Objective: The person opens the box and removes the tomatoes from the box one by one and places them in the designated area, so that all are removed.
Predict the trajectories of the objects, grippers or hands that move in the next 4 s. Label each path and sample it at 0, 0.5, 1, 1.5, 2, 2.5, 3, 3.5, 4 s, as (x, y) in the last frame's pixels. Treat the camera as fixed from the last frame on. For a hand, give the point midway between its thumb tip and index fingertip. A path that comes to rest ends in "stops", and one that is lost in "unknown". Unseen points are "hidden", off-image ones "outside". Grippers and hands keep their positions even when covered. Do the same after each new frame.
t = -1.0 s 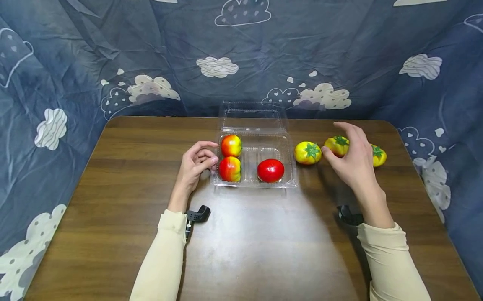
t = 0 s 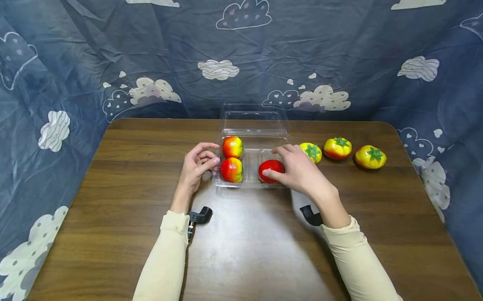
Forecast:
red and yellow tomato: (272, 171) (269, 172) (268, 168) (270, 161) (279, 150) (285, 150) (295, 150) (315, 153) (325, 164)
right hand: (276, 163) (270, 169) (270, 163) (273, 159) (286, 149) (289, 150) (297, 147) (316, 152) (327, 163)

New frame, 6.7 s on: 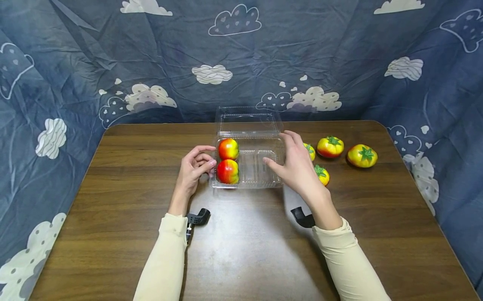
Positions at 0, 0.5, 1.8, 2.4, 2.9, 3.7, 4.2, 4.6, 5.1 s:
red and yellow tomato: (228, 171) (228, 171) (227, 171) (227, 171) (229, 171) (244, 155) (251, 149) (260, 146) (280, 158)
right hand: (278, 147) (247, 143) (236, 168) (236, 170) (238, 169) (250, 153) (255, 148) (260, 145) (280, 156)

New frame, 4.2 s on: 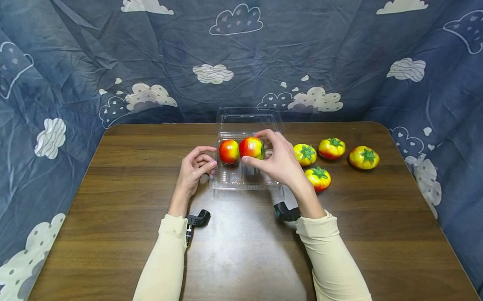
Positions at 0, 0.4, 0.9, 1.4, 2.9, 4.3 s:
red and yellow tomato: (252, 150) (261, 147) (281, 159) (316, 154) (344, 173) (345, 177)
right hand: (256, 149) (261, 146) (281, 157) (314, 150) (344, 170) (343, 169)

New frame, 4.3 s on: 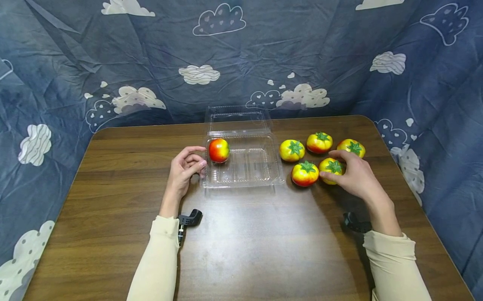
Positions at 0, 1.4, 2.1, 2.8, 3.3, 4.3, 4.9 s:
right hand: (330, 163) (332, 159) (319, 150) (291, 143) (263, 137) (236, 144) (230, 148)

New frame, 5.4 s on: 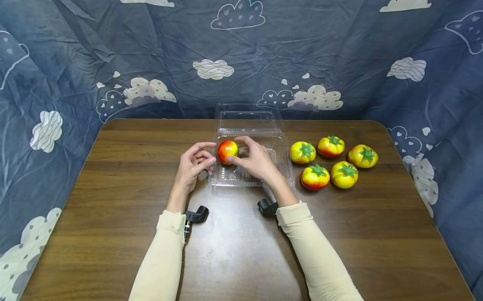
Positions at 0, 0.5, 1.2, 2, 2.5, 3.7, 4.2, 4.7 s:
red and yellow tomato: (228, 151) (228, 152) (233, 151) (244, 150) (251, 144) (335, 143) (356, 151) (398, 162)
right hand: (238, 149) (237, 151) (239, 150) (246, 150) (253, 144) (336, 137) (358, 145) (396, 157)

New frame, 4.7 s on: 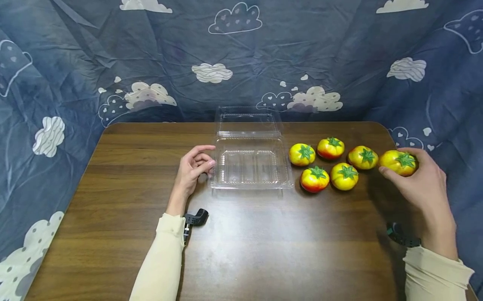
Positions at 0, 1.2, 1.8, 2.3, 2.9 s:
red and yellow tomato: (398, 163) (377, 180) (379, 184) (378, 186) hidden
right hand: (396, 158) (377, 176) (377, 174) (382, 168) (369, 152)

